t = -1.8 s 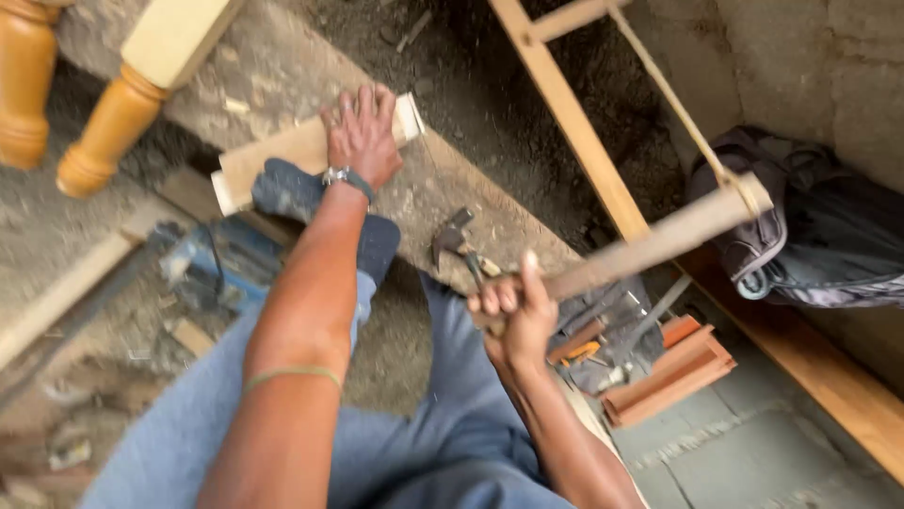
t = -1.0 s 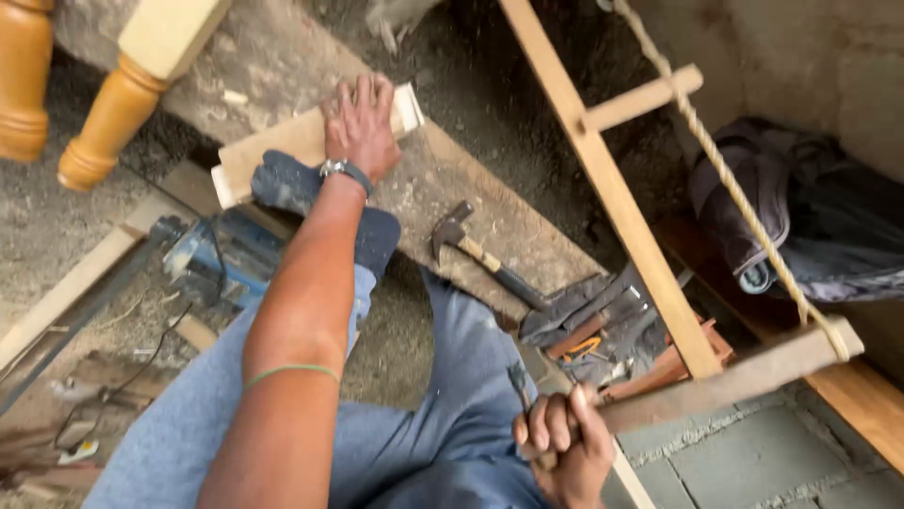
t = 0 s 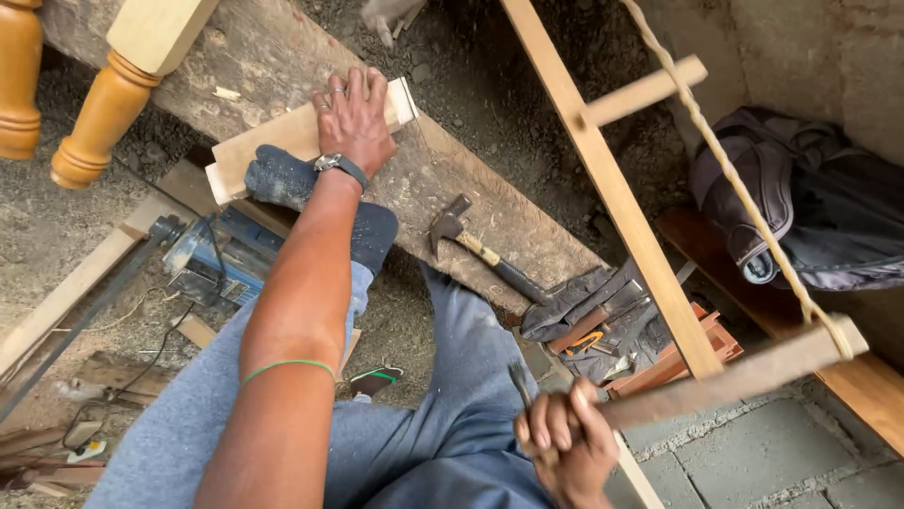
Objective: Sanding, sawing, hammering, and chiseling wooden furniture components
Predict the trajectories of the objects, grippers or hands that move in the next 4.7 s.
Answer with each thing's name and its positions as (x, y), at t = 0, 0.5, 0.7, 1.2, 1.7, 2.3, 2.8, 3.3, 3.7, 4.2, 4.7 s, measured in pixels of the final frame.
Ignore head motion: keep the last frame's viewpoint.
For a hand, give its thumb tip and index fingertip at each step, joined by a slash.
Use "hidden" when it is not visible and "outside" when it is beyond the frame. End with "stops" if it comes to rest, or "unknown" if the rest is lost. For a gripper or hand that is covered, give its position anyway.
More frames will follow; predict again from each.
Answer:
wooden bow saw: (582, 122) (537, 40) (538, 23) (614, 51) (553, 89) (522, 83) (546, 2) (487, 16) (483, 4) (530, 72) outside
short wooden board with tenon ends: (309, 139) (308, 139) (307, 137) (271, 79) (284, 128) (290, 129) (294, 131) (289, 129) stops
left hand: (378, 138)/(375, 74) (380, 139)/(374, 73) (377, 136)/(370, 74) (222, 38)/outside (186, 127)/(188, 153) (389, 139)/(376, 72) (386, 123)/(364, 57) stops
right hand: (569, 381)/(569, 413) (479, 159)/(474, 199) (493, 143)/(495, 183) (615, 225)/(622, 246) (586, 202)/(598, 202) (545, 186)/(564, 193) (549, 208)/(555, 236) (489, 232)/(499, 251) (488, 244)/(497, 264) (549, 356)/(548, 392) (480, 205)/(483, 257)

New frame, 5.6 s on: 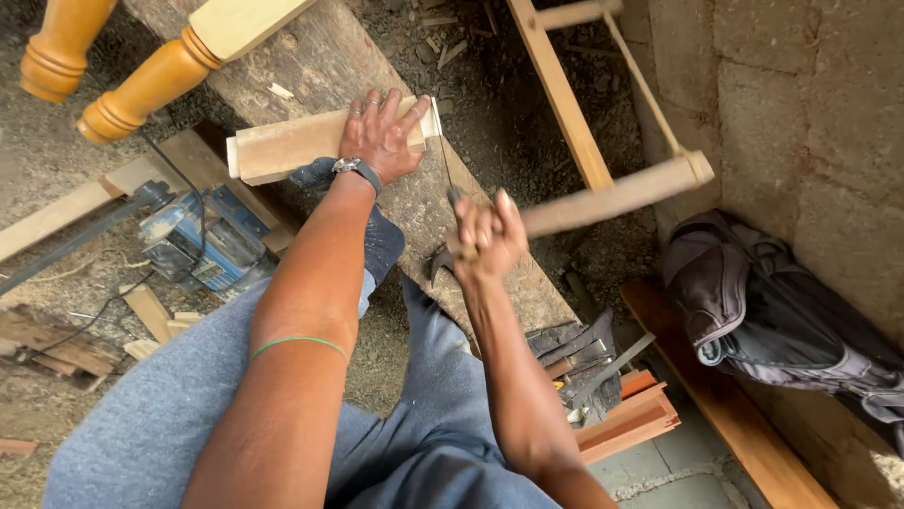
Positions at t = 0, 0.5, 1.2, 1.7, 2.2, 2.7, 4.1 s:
wooden bow saw: (533, 28) (584, 158) (579, 137) (528, 26) (561, 84) (532, 55) (564, 131)
left hand: (420, 151)/(422, 96) (419, 152)/(420, 98) (420, 157)/(423, 101) (417, 154)/(421, 99) (417, 158)/(407, 106) (415, 162)/(404, 111) (412, 155)/(405, 101)
right hand: (507, 204)/(502, 249) (553, 403)/(549, 453) (547, 372)/(540, 423) (497, 170)/(491, 208) (525, 268)/(515, 320) (508, 229)/(497, 277) (532, 333)/(526, 388)

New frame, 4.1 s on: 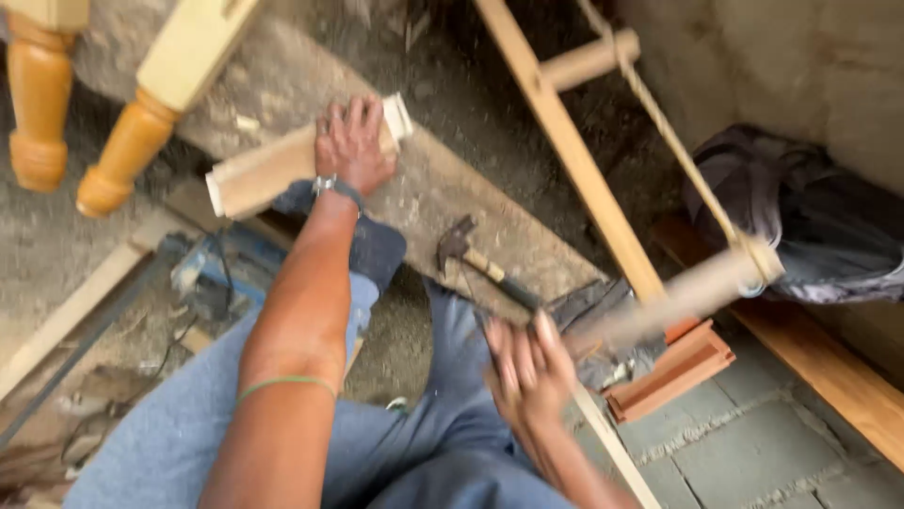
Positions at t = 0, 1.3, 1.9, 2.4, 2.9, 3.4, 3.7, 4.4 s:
wooden bow saw: (534, 82) outside (517, 51) (553, 94) (505, 21) (500, 34) (519, 43) outside
left hand: (394, 141)/(372, 87) (392, 146)/(375, 98) (390, 149)/(373, 103) (392, 141)/(375, 97) (389, 149)/(371, 100) (395, 146)/(373, 98) (392, 145)/(373, 99) (386, 152)/(371, 109)
right hand: (542, 302)/(545, 359) (476, 149)/(473, 189) (522, 288)/(516, 310) (562, 345)/(550, 381) (491, 211)/(489, 253) (493, 218)/(484, 263) (512, 264)/(509, 318) (515, 130)/(516, 172)

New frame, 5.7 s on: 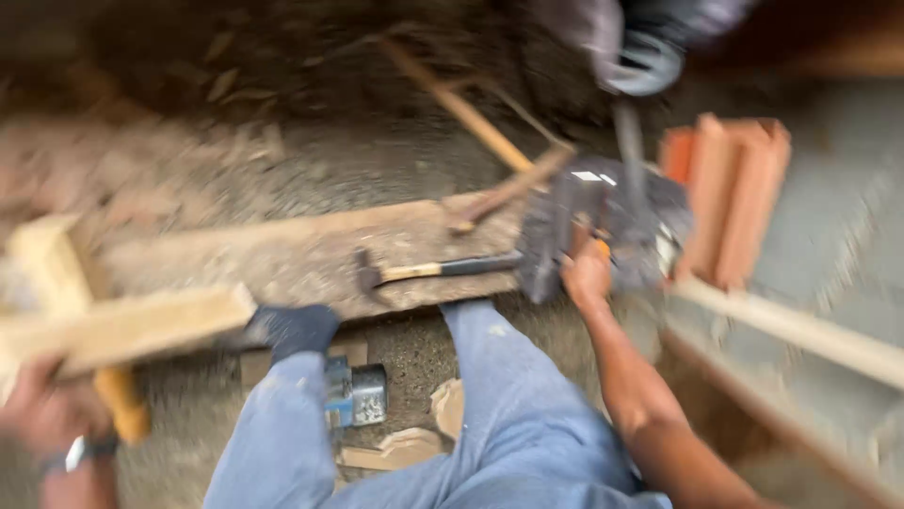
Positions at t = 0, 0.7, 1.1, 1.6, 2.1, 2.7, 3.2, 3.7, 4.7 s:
short wooden board with tenon ends: (120, 331) (7, 344) (8, 342) outside (4, 343) (15, 337) (13, 354) (31, 352) (68, 348)
wide chisel with wooden handle: (581, 233) (179, 291) (144, 317) (100, 338) (142, 330) (122, 332) (155, 331) (153, 343) (63, 260)
left hand: (309, 316)/(297, 301) (11, 364)/outside (39, 344)/outside (16, 355)/outside (35, 358)/outside (48, 348)/(12, 317) (49, 378)/(1, 329) (85, 370)/(16, 332) (91, 341)/(59, 325)
right hand: (564, 257)/(588, 245) (243, 305)/(225, 259) (214, 319)/(179, 286) (173, 339)/(131, 307) (208, 335)/(174, 300) (190, 343)/(155, 306) (216, 343)/(192, 302) (209, 352)/(185, 312) (153, 262)/(144, 238)

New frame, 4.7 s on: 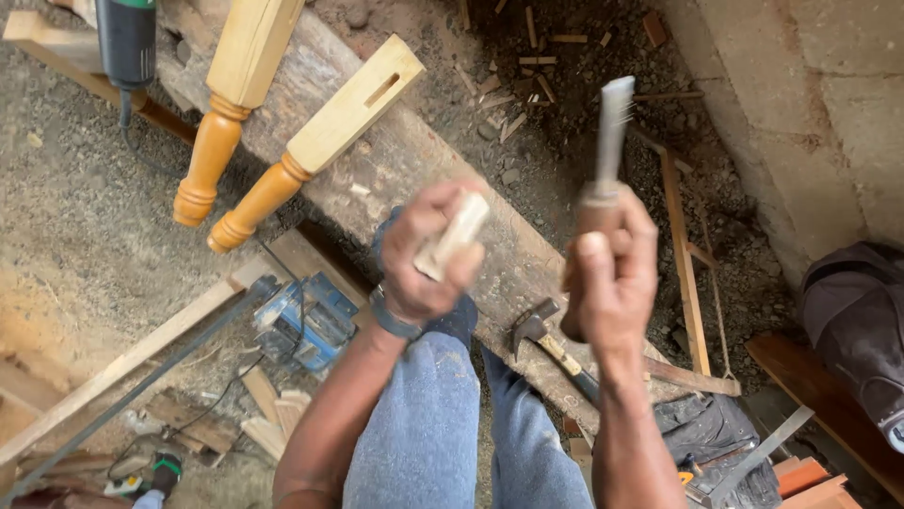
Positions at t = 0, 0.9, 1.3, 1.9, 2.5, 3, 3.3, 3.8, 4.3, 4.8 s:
short wooden board with tenon ends: (452, 236) (419, 215) (445, 224) (479, 173) (463, 169) (463, 173) (474, 186) (475, 198) (484, 208) (478, 226)
wide chisel with wooden handle: (602, 205) (502, 265) (551, 266) (588, 277) (515, 258) (503, 269) (505, 283) (512, 296) (522, 299) (525, 284)
left hand: (478, 253)/(474, 214) (472, 228)/(440, 181) (482, 227)/(457, 220) (526, 154)/(460, 117) (479, 211)/(452, 117) (490, 228)/(463, 143) (499, 253)/(476, 159) (506, 269)/(472, 175) (501, 273)/(481, 177) (517, 249)/(478, 209)
right hand: (582, 242)/(591, 214) (503, 291)/(508, 239) (546, 289)/(555, 236) (584, 292)/(601, 243) (511, 273)/(518, 216) (504, 285)/(507, 232) (510, 300)/(512, 248) (511, 313)/(510, 256) (523, 320)/(525, 267) (520, 300)/(523, 243)

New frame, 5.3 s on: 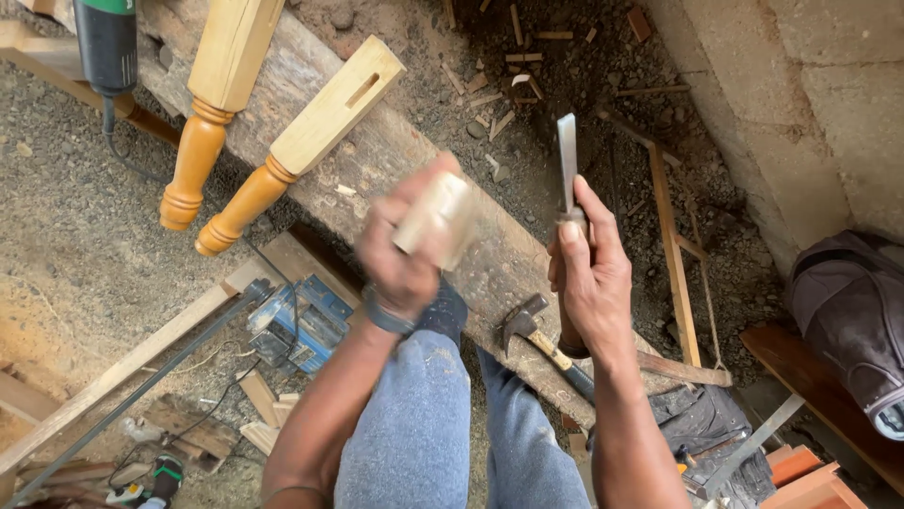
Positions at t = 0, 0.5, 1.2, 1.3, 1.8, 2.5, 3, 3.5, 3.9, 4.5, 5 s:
short wooden board with tenon ends: (439, 221) (410, 200) (428, 216) (428, 223) (400, 221) (396, 221) (397, 222) (408, 200) (441, 208) (433, 183) (406, 153)
wide chisel with wooden handle: (572, 226) (562, 259) (566, 263) (555, 267) (495, 285) (484, 282) (487, 281) (597, 249) (603, 235) (546, 243) (468, 237)
left hand: (445, 224)/(438, 211) (349, 169)/(360, 147) (322, 167)/(328, 158) (328, 168)/(332, 160) (434, 220)/(420, 206) (432, 221)/(414, 205) (444, 272)/(417, 216) (260, 161)/(296, 157) (327, 184)/(322, 176) (471, 232)/(430, 104) (429, 225)/(414, 107)
right hand: (567, 231)/(576, 186) (557, 262)/(571, 216) (528, 284)/(559, 251) (515, 285)/(544, 251) (492, 298)/(482, 245) (487, 294)/(478, 246) (486, 292)/(475, 240) (543, 261)/(570, 223) (536, 240)/(571, 228) (505, 257)/(538, 207) (468, 262)/(468, 211)

